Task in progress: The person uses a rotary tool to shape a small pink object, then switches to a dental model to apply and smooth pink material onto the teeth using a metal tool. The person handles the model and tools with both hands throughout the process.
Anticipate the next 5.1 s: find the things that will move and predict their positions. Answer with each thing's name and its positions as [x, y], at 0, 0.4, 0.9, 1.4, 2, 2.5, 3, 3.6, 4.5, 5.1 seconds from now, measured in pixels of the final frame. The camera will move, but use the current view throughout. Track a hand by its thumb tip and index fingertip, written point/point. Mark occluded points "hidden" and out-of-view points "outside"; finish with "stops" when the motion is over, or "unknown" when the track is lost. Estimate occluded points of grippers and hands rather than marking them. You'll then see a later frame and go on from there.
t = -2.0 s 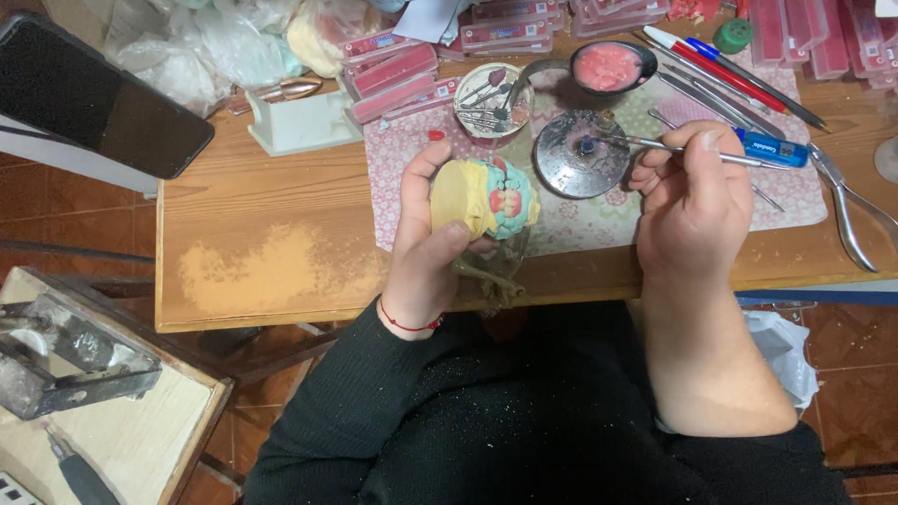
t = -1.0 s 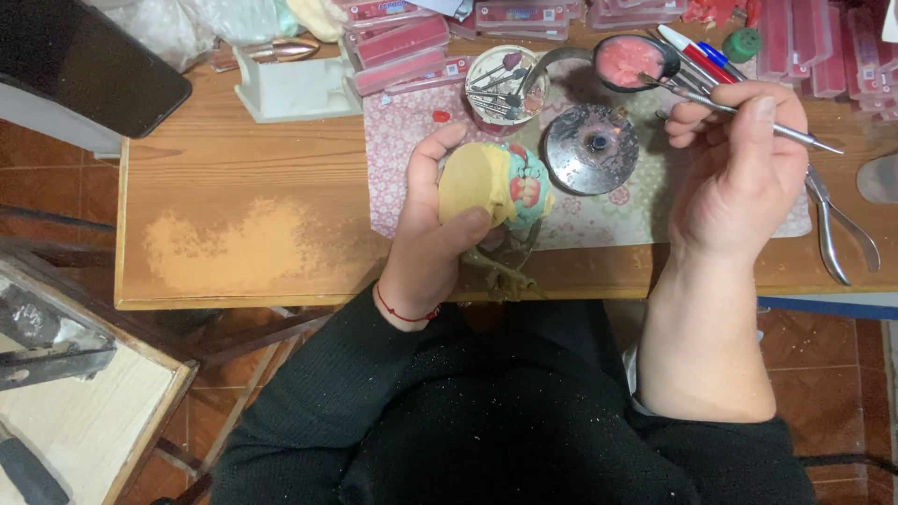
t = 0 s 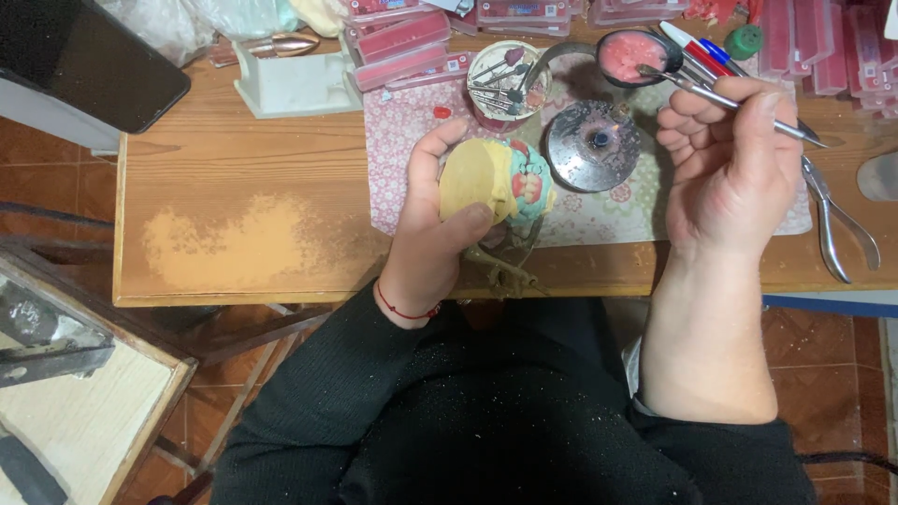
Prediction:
metal wax spatula: [734, 107] [738, 104] [710, 137] [707, 138] [665, 203] [651, 215] [655, 217] [639, 232] [705, 160] [706, 159]
right hand: [774, 104]/[725, 110] [784, 105]/[732, 104] [750, 118]/[706, 132] [744, 122]/[701, 133] [700, 207]/[657, 199] [667, 219]/[640, 210] [669, 224]/[643, 213] [650, 244]/[624, 218] [719, 138]/[681, 150] [720, 138]/[683, 150]

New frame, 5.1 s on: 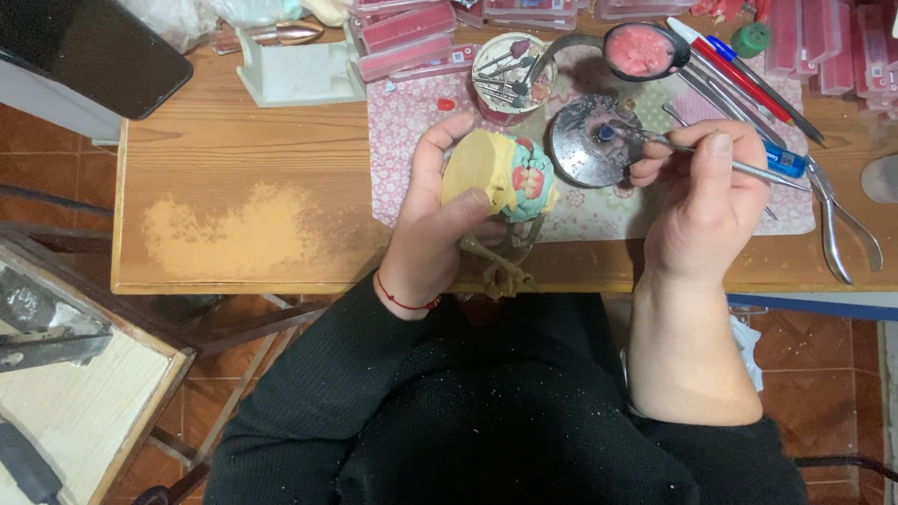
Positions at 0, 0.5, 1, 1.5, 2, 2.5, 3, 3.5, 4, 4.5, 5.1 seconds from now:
metal wax spatula: [710, 157] [710, 167] [643, 230] [642, 231] [643, 234] [621, 258] [628, 246] [629, 244] [633, 239] [633, 246] [628, 245]
right hand: [725, 136]/[687, 148] [724, 147]/[687, 154] [651, 239]/[619, 209] [649, 243]/[618, 215] [647, 248]/[618, 220] [612, 264]/[601, 226] [619, 257]/[602, 220] [626, 254]/[606, 220] [630, 249]/[609, 219] [634, 264]/[609, 224] [630, 259]/[604, 221]

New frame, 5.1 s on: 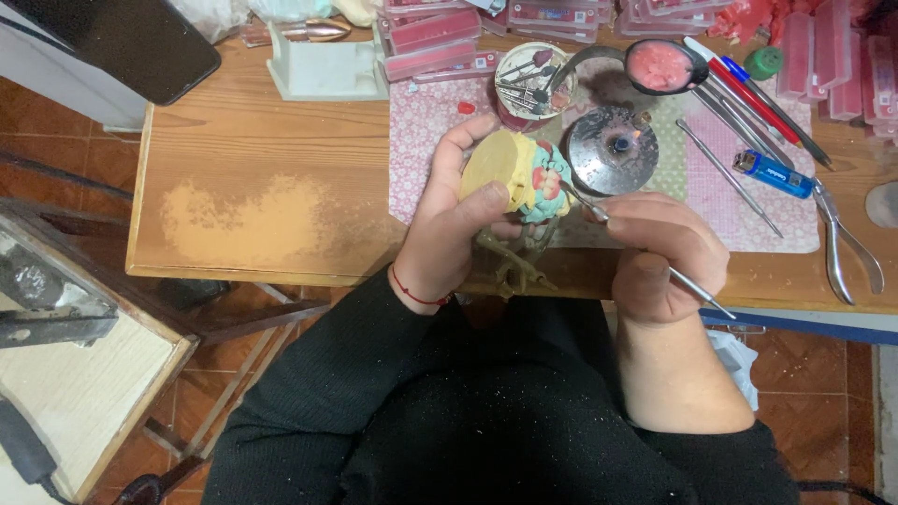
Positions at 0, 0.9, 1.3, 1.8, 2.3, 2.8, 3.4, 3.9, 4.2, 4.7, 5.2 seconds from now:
metal wax spatula: [647, 250] [645, 259] [795, 154] [777, 118] [768, 122] [760, 127] [725, 158] [660, 208] [659, 209] [655, 212] [661, 198]
right hand: [650, 263]/[622, 225] [641, 269]/[618, 232] [795, 144]/[753, 140] [795, 105]/[749, 117] [798, 109]/[744, 121] [802, 120]/[746, 127] [762, 152]/[711, 169] [688, 206]/[646, 206] [683, 211]/[642, 210] [680, 209]/[641, 210] [696, 189]/[651, 197]

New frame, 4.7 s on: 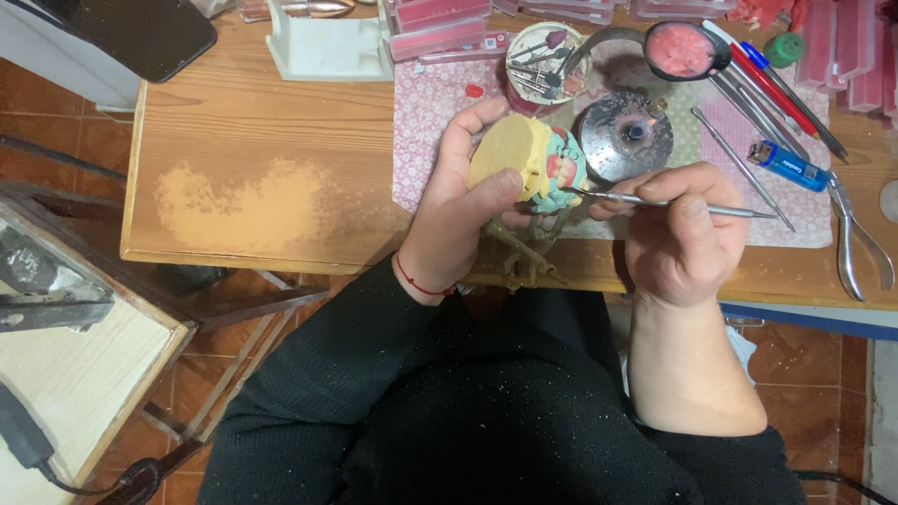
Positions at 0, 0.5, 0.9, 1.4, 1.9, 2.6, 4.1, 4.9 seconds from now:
metal wax spatula: [669, 203] [675, 188] [672, 198] [676, 236] [675, 224] [678, 236] [802, 133] [657, 261]
lower dental model with yellow base and brass frame: [515, 160] [513, 162] [515, 161] [515, 163] [514, 163] [515, 162] [516, 160] [470, 224]
upper teal dental model with pink palate and brass hinge: [568, 173] [568, 173] [569, 173] [570, 173] [570, 175] [569, 174] [565, 178] [495, 165]
left hand: [511, 176]/[501, 103] [508, 173]/[501, 104] [511, 173]/[502, 104] [509, 174]/[505, 107] [509, 175]/[506, 108] [509, 172]/[504, 106] [506, 177]/[503, 106] [494, 286]/[400, 94]
right hand: [696, 200]/[654, 201] [712, 179]/[664, 188] [703, 197]/[657, 197] [680, 238]/[651, 218] [687, 231]/[650, 212] [679, 238]/[648, 221] [814, 122]/[761, 114] [583, 266]/[630, 252]

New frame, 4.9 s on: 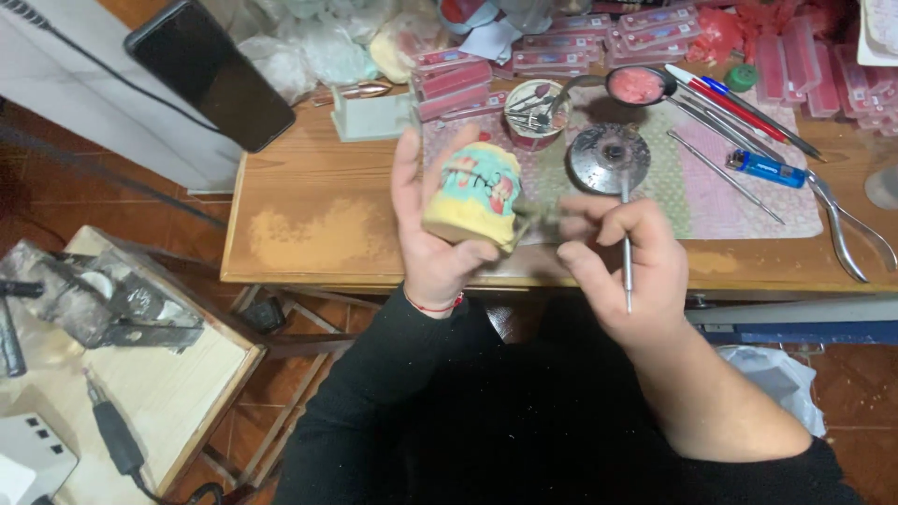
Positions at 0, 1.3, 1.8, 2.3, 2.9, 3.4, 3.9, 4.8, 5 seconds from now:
metal wax spatula: [626, 241] [561, 233] [562, 235] [551, 211] [505, 204] [553, 131] [609, 124] [685, 176] [692, 166]
lower dental model with yellow base and brass frame: [470, 213] [506, 272] [506, 281] [523, 304] [495, 296] [484, 236] [508, 213] [489, 164] [503, 138]
upper teal dental model with pink palate and brass hinge: [484, 168] [478, 241] [412, 183] [462, 258] [365, 225] [307, 167] [303, 157] [300, 167] [300, 167]
round metal alcohol burner: [608, 159] [608, 159] [608, 159] [608, 159] [608, 159] hidden hidden [623, 151] [629, 137]
left hand: [486, 250]/[419, 131] [479, 233]/[467, 169] [449, 211]/[398, 145] [494, 266]/[449, 214] [421, 243]/[366, 189] [337, 185]/[284, 157] [326, 190]/[260, 153] [521, 216]/[439, 96] [537, 193]/[452, 55]
right hand: [568, 252]/[604, 237] [526, 288]/[546, 231] [541, 295]/[549, 232] [531, 213]/[538, 206] [506, 222]/[509, 215] [551, 148]/[563, 145] [600, 144]/[614, 143] [609, 189]/[670, 177] [622, 174]/[676, 172]

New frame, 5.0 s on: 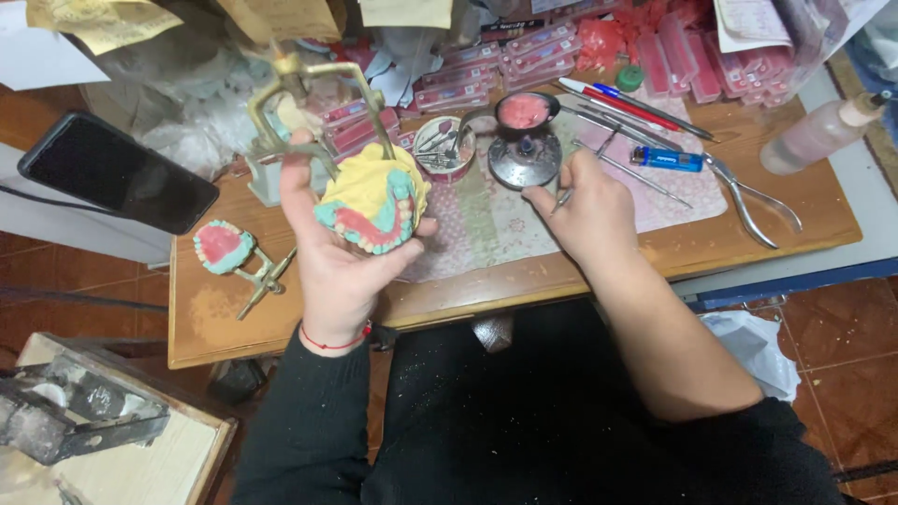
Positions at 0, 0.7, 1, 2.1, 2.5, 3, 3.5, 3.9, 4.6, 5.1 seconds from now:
metal wax spatula: [582, 175] [604, 183] [600, 157] [594, 151] [598, 150] [599, 147] [608, 143] stops
lower dental model with yellow base and brass frame: [373, 201] [454, 169] [444, 159] [441, 150] [444, 152] [450, 135] [455, 149] [429, 129] [450, 144] [457, 149]
left hand: [418, 243]/[306, 137] [479, 215]/[420, 99] [472, 202]/[405, 89] [472, 204]/[397, 85] [458, 207]/[405, 110] [449, 192]/[411, 126] [463, 206]/[419, 99] [455, 181]/[386, 97] [467, 195]/[426, 113] [472, 203]/[432, 128]
right hand: [525, 193]/[570, 184] [606, 170]/[565, 160] [605, 131]/[566, 147] [594, 141]/[581, 138] [594, 140]/[580, 135] [601, 133]/[584, 137] [603, 131]/[586, 135] [617, 129]/[587, 136] stops

